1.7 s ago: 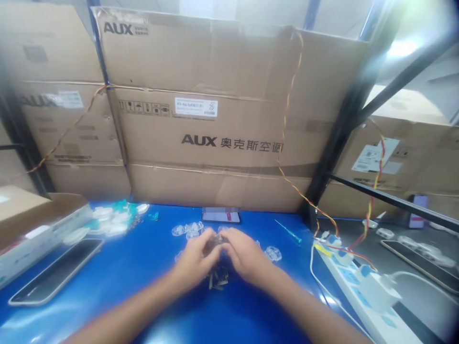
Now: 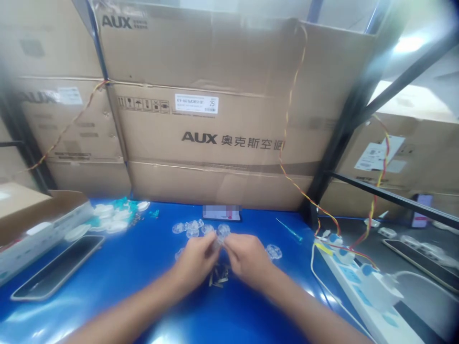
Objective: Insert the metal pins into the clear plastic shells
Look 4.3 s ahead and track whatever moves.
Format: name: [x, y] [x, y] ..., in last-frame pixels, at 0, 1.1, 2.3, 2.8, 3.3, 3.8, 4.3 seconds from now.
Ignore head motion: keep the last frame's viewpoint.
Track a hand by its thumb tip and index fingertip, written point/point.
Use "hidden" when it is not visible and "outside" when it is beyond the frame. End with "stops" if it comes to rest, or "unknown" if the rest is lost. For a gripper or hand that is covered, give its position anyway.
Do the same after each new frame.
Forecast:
clear plastic shell: [219, 243] [218, 244] [208, 228] [210, 228] [209, 228] [212, 231] [218, 235]
small metal pin: hidden hidden hidden hidden [230, 249] [225, 241] [225, 236]
left hand: [220, 246]/[213, 254] [226, 248]/[224, 251] [211, 223]/[206, 229] [212, 224]/[207, 228] [212, 225]/[208, 229] [215, 229]/[210, 231] [219, 237]/[218, 237]
right hand: [228, 247]/[230, 256] [223, 245]/[227, 254] [236, 243]/[234, 245] [226, 249]/[224, 252] [231, 242]/[229, 247] [226, 242]/[226, 242] [228, 236]/[229, 236]

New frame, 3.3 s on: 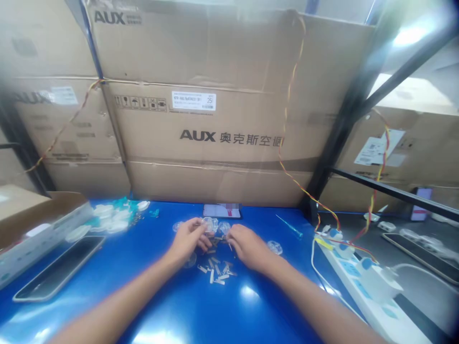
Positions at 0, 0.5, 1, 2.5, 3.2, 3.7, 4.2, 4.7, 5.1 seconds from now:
clear plastic shell: [209, 226] [213, 229] [218, 232] [207, 228] [216, 232] [219, 235] [219, 237] [220, 237] [204, 220]
small metal pin: [231, 247] [225, 238] [225, 233] hidden hidden hidden hidden hidden hidden
left hand: [212, 223]/[208, 227] [215, 227]/[211, 229] [219, 235]/[218, 235] [211, 228]/[207, 230] [217, 233]/[216, 231] [219, 236]/[219, 238] [219, 241]/[219, 244] [218, 239]/[216, 242] [204, 220]/[203, 224]
right hand: [232, 240]/[229, 244] [227, 240]/[227, 240] [228, 234]/[230, 233] [242, 239]/[240, 241] [230, 234]/[232, 238] [226, 239]/[228, 243] [228, 239]/[224, 244] [226, 241]/[224, 242] [240, 226]/[235, 229]

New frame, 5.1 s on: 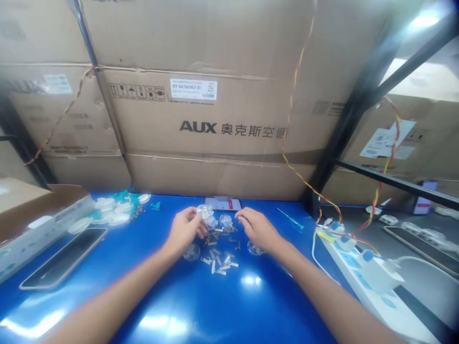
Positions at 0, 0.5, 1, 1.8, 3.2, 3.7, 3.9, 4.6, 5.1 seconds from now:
clear plastic shell: [205, 213] [207, 216] [207, 216] [221, 225] stops
left hand: [204, 213]/[203, 217] [206, 216]/[205, 219] [208, 216]/[206, 220] [220, 228]/[219, 229] [224, 232]/[224, 233] stops
right hand: [241, 218]/[236, 222] [235, 227]/[235, 228] [240, 226]/[239, 231] [236, 221]/[231, 224] [231, 234]/[227, 236] [231, 236]/[225, 239] [230, 235]/[226, 240] [231, 233]/[221, 231] [232, 232]/[223, 229]

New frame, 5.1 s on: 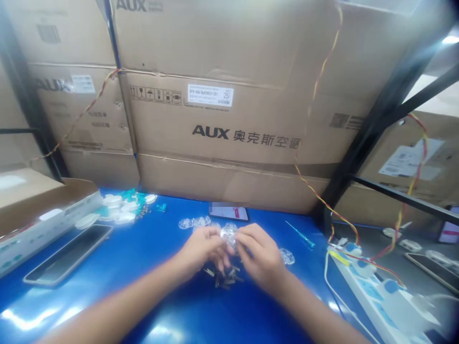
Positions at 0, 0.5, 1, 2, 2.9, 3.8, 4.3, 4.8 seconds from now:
clear plastic shell: [229, 235] [230, 237] [229, 236] [227, 233] [209, 223] [229, 236] [263, 226] [267, 226]
left hand: [230, 241]/[230, 244] [231, 243]/[231, 247] [229, 241]/[229, 245] [229, 238]/[226, 230] [217, 220]/[216, 219] [229, 239]/[230, 233] [209, 223]/[211, 220] [195, 216]/[196, 217]
right hand: [240, 244]/[231, 240] [242, 246]/[231, 242] [240, 246]/[228, 242] [232, 241]/[230, 242] [245, 232]/[243, 238] [234, 237]/[234, 246] [267, 224]/[265, 229] [275, 238]/[283, 239]

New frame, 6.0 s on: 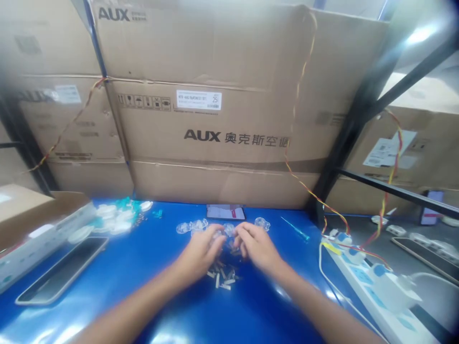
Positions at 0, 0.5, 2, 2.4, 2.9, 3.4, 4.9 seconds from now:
clear plastic shell: [229, 235] [212, 233] [228, 243] [230, 244] [229, 241] [230, 241] [224, 245]
left hand: [225, 239]/[229, 235] [218, 228]/[215, 229] [229, 240]/[226, 247] [230, 239]/[227, 245] [230, 238]/[226, 242] [230, 238]/[227, 245] [231, 244]/[225, 247]
right hand: [236, 232]/[233, 240] [248, 248]/[245, 251] [236, 232]/[235, 236] unknown

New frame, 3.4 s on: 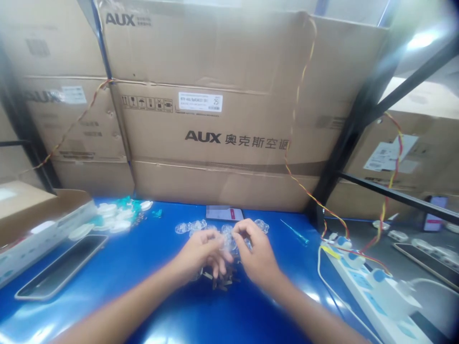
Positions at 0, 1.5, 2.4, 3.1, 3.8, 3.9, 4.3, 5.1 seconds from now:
clear plastic shell: [227, 240] [221, 244] [208, 232] [214, 235] [216, 236] [216, 236] [216, 237] [218, 239]
left hand: [228, 237]/[225, 244] [229, 243]/[223, 247] [215, 229]/[213, 225] [223, 237]/[218, 231] [225, 240]/[222, 233] [225, 239]/[222, 233] [226, 240]/[223, 234] [226, 245]/[225, 235]
right hand: [237, 233]/[235, 239] [225, 240]/[225, 239] [242, 252]/[237, 255] [228, 237]/[234, 243] [226, 237]/[230, 243] [226, 236]/[231, 243] [227, 235]/[232, 243] [226, 238]/[231, 247]

